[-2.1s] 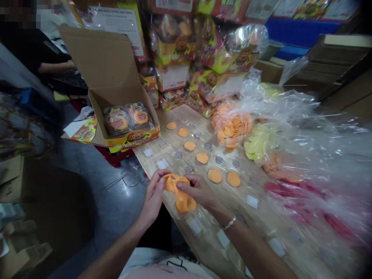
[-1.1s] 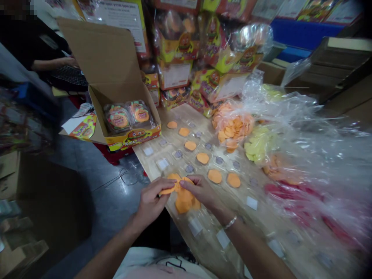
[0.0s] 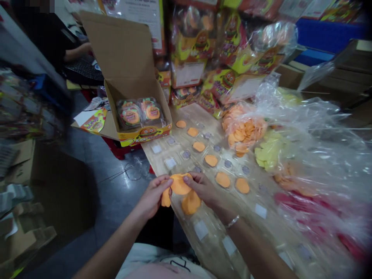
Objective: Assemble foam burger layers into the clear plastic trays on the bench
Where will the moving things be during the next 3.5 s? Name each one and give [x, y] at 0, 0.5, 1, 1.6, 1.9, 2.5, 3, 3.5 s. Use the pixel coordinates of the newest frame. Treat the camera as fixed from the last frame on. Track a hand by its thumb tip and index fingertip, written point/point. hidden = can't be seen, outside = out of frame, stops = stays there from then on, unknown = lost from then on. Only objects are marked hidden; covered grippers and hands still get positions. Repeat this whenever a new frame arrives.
bunch of orange foam slices: [176, 186] [164, 163] [156, 173] [163, 171] [172, 174] [229, 203] outside outside
left hand: [176, 180]/[174, 185] [169, 166]/[168, 168] [159, 161]/[159, 160] [163, 166]/[163, 161] [176, 170]/[177, 167] [247, 212]/[235, 197] outside outside
right hand: [184, 178]/[182, 183] [174, 163]/[176, 163] [170, 159]/[174, 161] [167, 171]/[169, 176] [175, 174]/[176, 178] [235, 200]/[234, 194] outside outside

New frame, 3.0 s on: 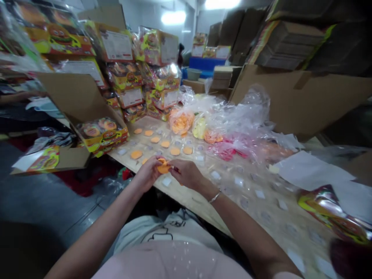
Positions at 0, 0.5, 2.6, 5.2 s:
bunch of orange foam slices: [163, 165] [151, 178] [183, 139] hidden
orange foam slice: hidden [189, 195] [265, 201] hidden
left hand: [165, 164]/[164, 160] [156, 180]/[155, 167] [187, 135]/[187, 135] unknown
right hand: [171, 171]/[166, 167] [179, 180]/[179, 180] [262, 195]/[258, 192] unknown

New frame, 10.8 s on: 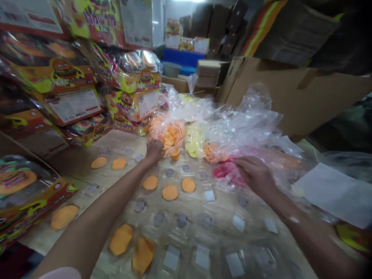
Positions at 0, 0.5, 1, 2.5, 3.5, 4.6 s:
bunch of orange foam slices: [163, 144] [141, 186] [143, 194] outside [179, 262] hidden
orange foam slice: hidden [184, 148] [212, 194] stops
orange foam slice: hidden hidden hidden hidden [205, 260] [217, 272]
left hand: [165, 149]/[164, 148] [135, 186]/[131, 183] [138, 195]/[133, 191] outside [180, 265]/[183, 256] outside
right hand: [217, 162]/[214, 160] [188, 152]/[187, 151] [214, 195]/[209, 191] outside/[213, 269] [205, 277]/[199, 277] outside/[258, 270]

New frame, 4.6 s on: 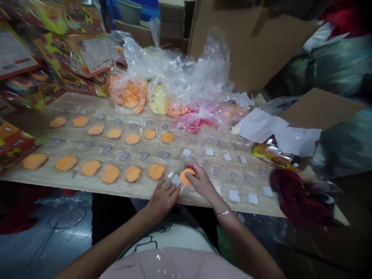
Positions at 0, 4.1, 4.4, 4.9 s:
orange foam slice: [187, 177] hidden [171, 185] [171, 185]
bunch of orange foam slices: hidden hidden [121, 146] [109, 178]
orange foam slice: hidden hidden [127, 117] [142, 121]

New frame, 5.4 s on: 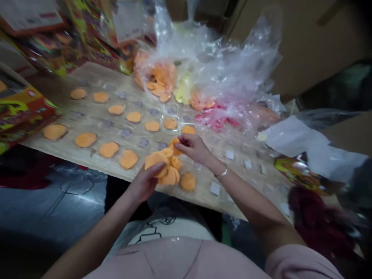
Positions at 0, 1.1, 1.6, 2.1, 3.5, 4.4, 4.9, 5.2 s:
bunch of orange foam slices: [163, 167] [196, 192] [216, 204] [202, 176] [211, 171] [220, 173] [227, 175] [234, 177]
orange foam slice: [175, 145] [216, 187] hidden hidden hidden [230, 188] hidden hidden
left hand: [161, 162]/[165, 153] [198, 192]/[201, 187] [216, 200]/[217, 190] [198, 166]/[200, 165] [211, 182]/[208, 163] [224, 181]/[220, 164] [227, 170]/[224, 164] [238, 174]/[229, 164]
right hand: [177, 141]/[176, 141] [219, 188]/[213, 182] [222, 204]/[220, 203] [218, 181]/[218, 184] [219, 182]/[222, 187] [234, 152]/[232, 148] [231, 183]/[228, 176] [232, 186]/[234, 188]

